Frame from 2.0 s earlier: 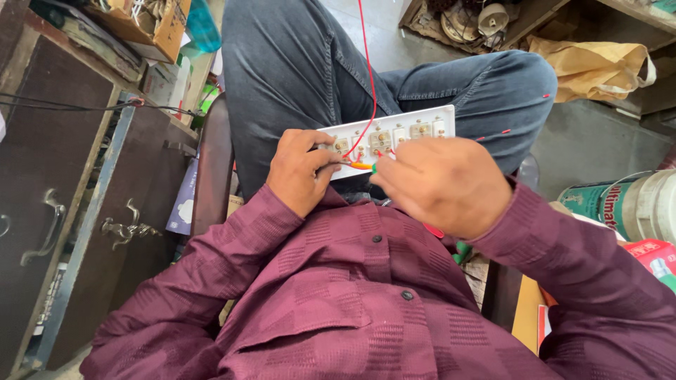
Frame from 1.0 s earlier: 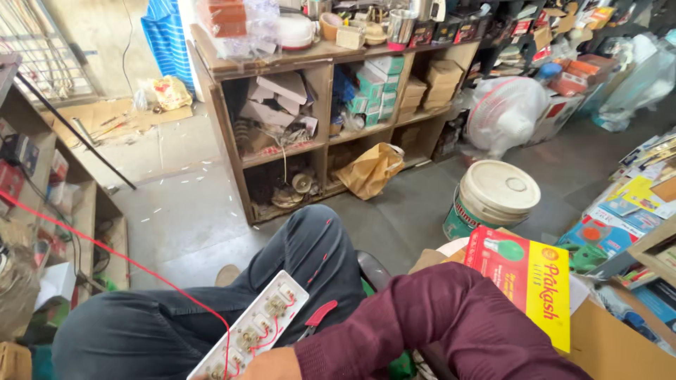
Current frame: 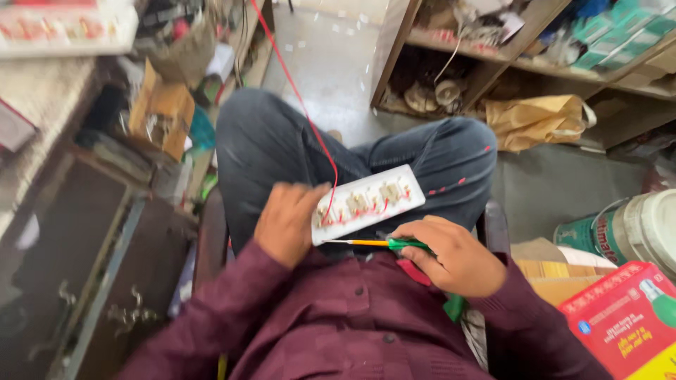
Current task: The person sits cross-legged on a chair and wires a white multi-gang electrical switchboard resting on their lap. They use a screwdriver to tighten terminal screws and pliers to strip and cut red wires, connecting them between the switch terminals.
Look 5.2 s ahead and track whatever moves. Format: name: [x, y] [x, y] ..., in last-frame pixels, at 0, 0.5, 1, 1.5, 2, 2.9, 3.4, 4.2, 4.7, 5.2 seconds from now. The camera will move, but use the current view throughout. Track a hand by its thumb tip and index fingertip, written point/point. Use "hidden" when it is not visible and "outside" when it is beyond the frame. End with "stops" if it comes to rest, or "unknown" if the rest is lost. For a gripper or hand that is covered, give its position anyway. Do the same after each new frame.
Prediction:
white switchboard: [365, 205] [355, 205] [329, 212] [329, 212] [347, 206] [350, 211] [363, 209] [369, 205] [373, 212] [373, 212]
green-handled screwdriver: [384, 244] [361, 255] stops
red-handled wire stripper pliers: [412, 266] [412, 266] [412, 266] [412, 266] [412, 266] [412, 266] [412, 266] [412, 266] [411, 251] [433, 237]
long red wire: [303, 106] [327, 142] [269, 114] [315, 166] [380, 167] [358, 152] [376, 141] [378, 153] [370, 145] [365, 142]
left hand: [313, 214]/[327, 192] [335, 203]/[331, 181] [306, 229]/[303, 229] [275, 216]/[286, 220] [259, 244]/[269, 257] [274, 268]/[271, 276] [315, 244]/[306, 243] [350, 223]/[342, 221] [347, 215]/[342, 215] [345, 216]/[350, 212]
right hand: [398, 258]/[393, 240] [388, 216]/[372, 207] [299, 198]/[278, 192] [377, 136]/[378, 139] [351, 216]/[344, 214] [352, 227]/[342, 225] [354, 226]/[345, 221] [381, 222]/[384, 210] [418, 282]/[415, 230] [424, 259]/[420, 226]

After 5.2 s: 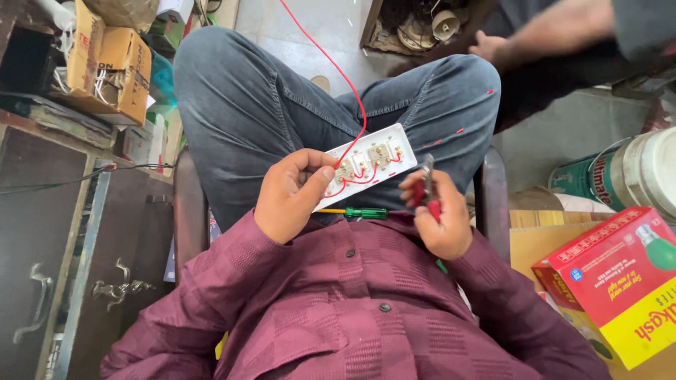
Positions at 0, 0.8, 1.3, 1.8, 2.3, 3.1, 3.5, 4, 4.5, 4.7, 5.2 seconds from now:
red-handled wire stripper pliers: [427, 190] [378, 212] [385, 198] [387, 199] [379, 213] [390, 212] [387, 212] [391, 212] [391, 213] [389, 211] [392, 223]
long red wire: [350, 84] [305, 93] [288, 92] [289, 93] [309, 95] [317, 91] [317, 92] [326, 92] [321, 93] [318, 95] [304, 96]
left hand: [331, 171]/[336, 167] [335, 176]/[355, 170] [353, 181]/[356, 175] [358, 187]/[357, 182] [360, 186]/[357, 183] [342, 191]/[345, 176] [352, 198]/[352, 183] [354, 201]/[355, 179] [361, 202]/[358, 187] [377, 211]/[351, 202] [336, 170]/[328, 179]
right hand: [417, 212]/[413, 177] [390, 233]/[367, 206] [383, 215]/[383, 166] [384, 212]/[387, 177] [372, 242]/[358, 193] [386, 230]/[380, 180] [383, 229]/[378, 183] [388, 227]/[382, 186] [387, 225]/[384, 188] [385, 227]/[383, 194] [385, 235]/[384, 197]

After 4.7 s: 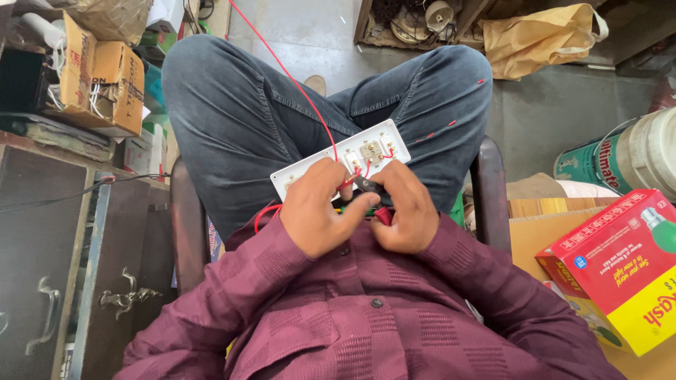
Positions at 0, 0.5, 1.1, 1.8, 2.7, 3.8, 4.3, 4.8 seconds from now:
red-handled wire stripper pliers: [377, 199] [382, 212] [358, 196] stops
long red wire: [300, 89] [287, 90] [341, 89] [283, 88] [296, 79] [326, 76] [337, 78] [319, 74]
left hand: [367, 201]/[340, 193] [323, 163]/[317, 172] [300, 166]/[310, 161] [307, 176]/[311, 171] [314, 175]/[315, 166] [327, 184]/[326, 166] [330, 186]/[330, 169] [333, 184]/[330, 178]
right hand: [379, 217]/[373, 185] [379, 226]/[376, 188] [373, 162]/[354, 151] [341, 169]/[334, 164] [326, 182]/[328, 166] [344, 176]/[349, 165] stops

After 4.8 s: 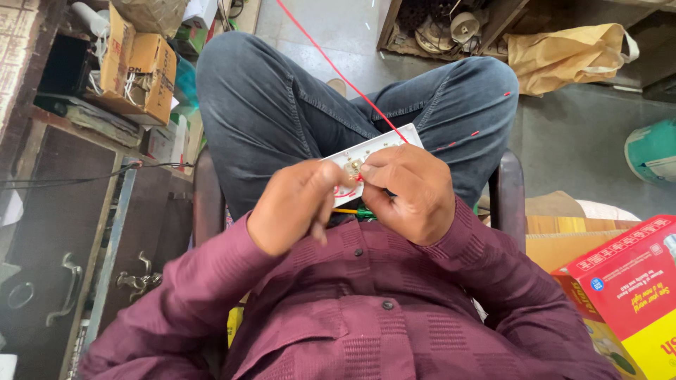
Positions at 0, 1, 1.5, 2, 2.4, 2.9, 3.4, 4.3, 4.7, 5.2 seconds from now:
green-handled screwdriver: [358, 212] [358, 212] [358, 212] [358, 212] [358, 212] [358, 212] [358, 212] [358, 212] [353, 212] [388, 198]
red-handled wire stripper pliers: [376, 202] [376, 202] [376, 202] [376, 202] hidden hidden hidden [392, 202] [419, 181] [419, 181]
long red wire: [344, 79] [314, 89] [294, 96] [263, 107] [231, 117] [208, 126] [209, 125] [210, 128] stops
left hand: [350, 189]/[346, 182] [309, 139]/[329, 164] [367, 199]/[372, 125] [347, 187]/[350, 168] [322, 190]/[321, 185] [323, 192]/[320, 186] [327, 187]/[316, 193] [331, 186]/[324, 182] [330, 186]/[327, 178] [331, 182]/[333, 176]
right hand: [364, 184]/[365, 175] [359, 187]/[354, 173] [345, 203]/[350, 198] [352, 184]/[357, 178] [345, 182]/[342, 178] [348, 180]/[343, 172] [344, 183]/[341, 176] [394, 178]/[390, 173] [385, 227]/[383, 213] [419, 191]/[416, 181]

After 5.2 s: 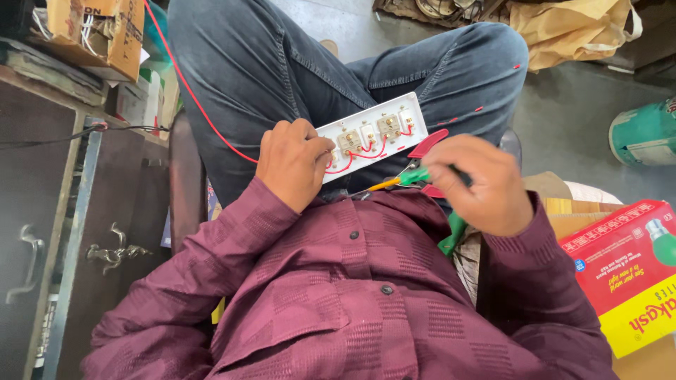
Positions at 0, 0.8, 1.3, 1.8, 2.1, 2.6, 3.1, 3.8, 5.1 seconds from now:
white switchboard: [359, 140] [356, 141] [353, 140] [349, 138] [347, 138] [346, 139] [355, 146] [350, 151] [357, 158]
green-handled screwdriver: [401, 179] [377, 142] [357, 153] [342, 153] [353, 153] [370, 152] [386, 151] [382, 196] [382, 196]
red-handled wire stripper pliers: [423, 161] [423, 161] [423, 161] [423, 161] [423, 161] [423, 161] [423, 161] [423, 161] [427, 175]
long red wire: [190, 93] [188, 90] [186, 85] [184, 81] [182, 80] [182, 82] [178, 71] [216, 46] [292, 38]
left hand: [329, 157]/[331, 150] [330, 155]/[333, 150] [325, 156]/[332, 151] [326, 156]/[331, 152] [322, 156]/[327, 155] [318, 159]/[328, 152] [302, 167]/[302, 160] [304, 119]/[309, 119] [373, 140]/[376, 133]
right hand: [425, 170]/[423, 160] [400, 134]/[407, 127] [365, 165]/[385, 151] [355, 169]/[359, 154] [354, 168]/[360, 157] [356, 172]/[355, 158] [408, 158]/[414, 151] [375, 172]/[370, 159] [429, 201]/[427, 153]

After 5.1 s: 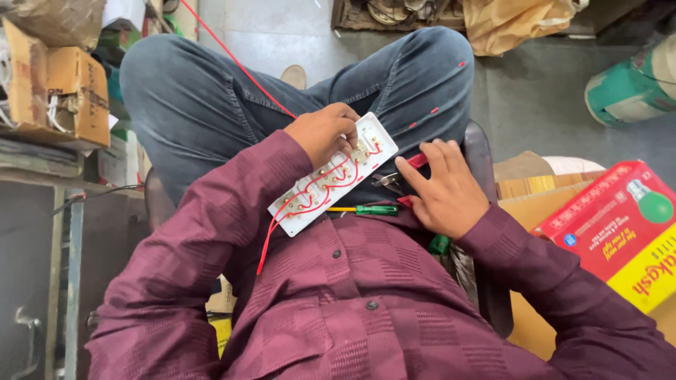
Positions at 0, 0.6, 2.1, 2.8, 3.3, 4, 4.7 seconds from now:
red-handled wire stripper pliers: [402, 178] [386, 177] [379, 170] [369, 178] [368, 194] [378, 191] [365, 184]
long red wire: [249, 76] [259, 73] [198, 81] [205, 91] [232, 102] [193, 114] [210, 107]
left hand: [348, 154]/[349, 147] [351, 147]/[350, 140] [337, 145]/[344, 137] [350, 170]/[341, 160] [356, 182]/[330, 183] [333, 171]/[333, 162] [344, 178]/[333, 173]
right hand: [413, 202]/[399, 157] [403, 199]/[386, 182] [379, 190]/[376, 138] [365, 191]/[366, 155] [365, 218]/[351, 183] [378, 208]/[370, 163] [366, 198]/[362, 166]

